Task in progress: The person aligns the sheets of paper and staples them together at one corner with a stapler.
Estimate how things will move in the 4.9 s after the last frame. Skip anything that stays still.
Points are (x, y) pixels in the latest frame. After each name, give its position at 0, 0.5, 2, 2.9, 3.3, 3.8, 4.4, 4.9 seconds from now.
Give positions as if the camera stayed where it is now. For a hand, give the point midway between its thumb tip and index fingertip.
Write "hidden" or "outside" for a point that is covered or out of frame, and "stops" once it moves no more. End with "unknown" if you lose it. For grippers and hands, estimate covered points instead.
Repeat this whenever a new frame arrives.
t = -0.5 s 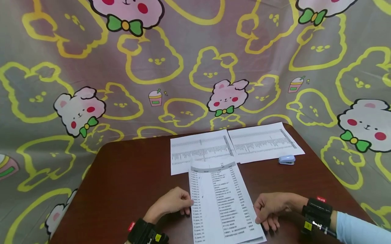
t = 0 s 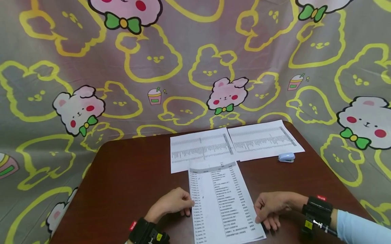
left hand: (185, 203) (184, 202) (182, 202) (175, 182) (170, 171) (167, 164) (162, 161) (159, 158)
right hand: (248, 217) (248, 216) (250, 217) (237, 176) (233, 169) (228, 162) (226, 154) (225, 150)

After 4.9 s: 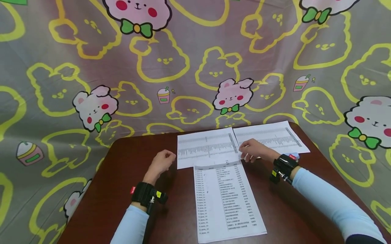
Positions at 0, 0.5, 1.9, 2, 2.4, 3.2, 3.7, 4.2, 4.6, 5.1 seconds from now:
left hand: (166, 154) (165, 154) (168, 150) (168, 150) (170, 150) (171, 147) (172, 149) (171, 150) (168, 149) (168, 147)
right hand: (230, 149) (228, 148) (225, 143) (226, 143) (228, 144) (227, 142) (228, 141) (227, 142) (227, 141) (224, 138)

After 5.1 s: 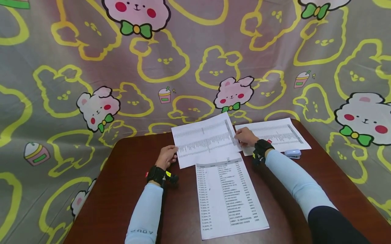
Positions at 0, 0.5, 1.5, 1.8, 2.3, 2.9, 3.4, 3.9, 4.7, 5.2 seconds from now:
white printed paper sheet: (205, 140) (203, 132) (205, 128) (208, 136) (207, 147) (204, 139) (210, 148) (211, 154) (216, 155) (220, 163)
left hand: (170, 146) (168, 141) (168, 139) (168, 138) (175, 148) (173, 146) (178, 152) (182, 149) (182, 153) (184, 162)
right hand: (226, 136) (224, 124) (226, 118) (226, 122) (223, 128) (225, 123) (223, 121) (223, 124) (224, 132) (227, 138)

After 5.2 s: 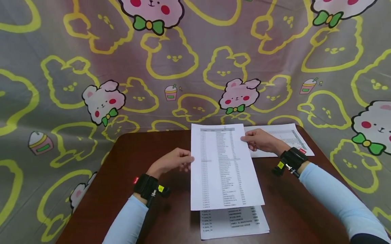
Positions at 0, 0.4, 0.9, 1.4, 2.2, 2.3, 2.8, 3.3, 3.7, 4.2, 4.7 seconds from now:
white printed paper sheet: (223, 164) (229, 175) (229, 185) (228, 192) stops
left hand: (187, 160) (191, 172) (191, 181) (191, 188) (191, 189) (191, 189) (192, 189) (192, 188) (192, 187) (191, 187) (191, 172)
right hand: (231, 140) (235, 147) (235, 158) (235, 165) (233, 166) (233, 166) (234, 167) (234, 166) (234, 167) (234, 165) (236, 163)

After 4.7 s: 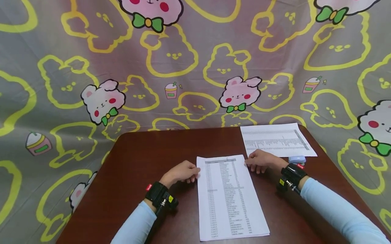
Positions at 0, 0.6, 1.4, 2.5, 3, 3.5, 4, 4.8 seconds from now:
left hand: (190, 172) (191, 153) (203, 142) (218, 143) (222, 143) (229, 142) stops
right hand: (237, 163) (244, 145) (259, 135) (282, 139) (285, 141) (293, 141) (296, 142) (299, 151)

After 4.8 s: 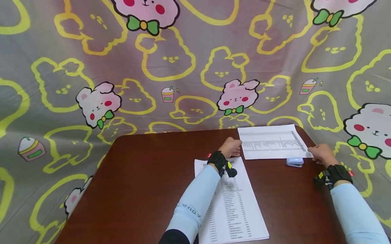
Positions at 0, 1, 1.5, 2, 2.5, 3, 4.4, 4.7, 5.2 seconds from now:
white printed paper sheet: (273, 142) (271, 140) (270, 140) (266, 138) (265, 140) (269, 135) (249, 147) (247, 152) (247, 145)
left hand: (230, 142) (233, 144) (236, 142) (233, 142) (231, 146) (231, 144) (213, 146) (213, 150) (213, 145)
right hand: (298, 152) (295, 148) (294, 148) (290, 149) (289, 145) (291, 139) (274, 136) (269, 135) (266, 133)

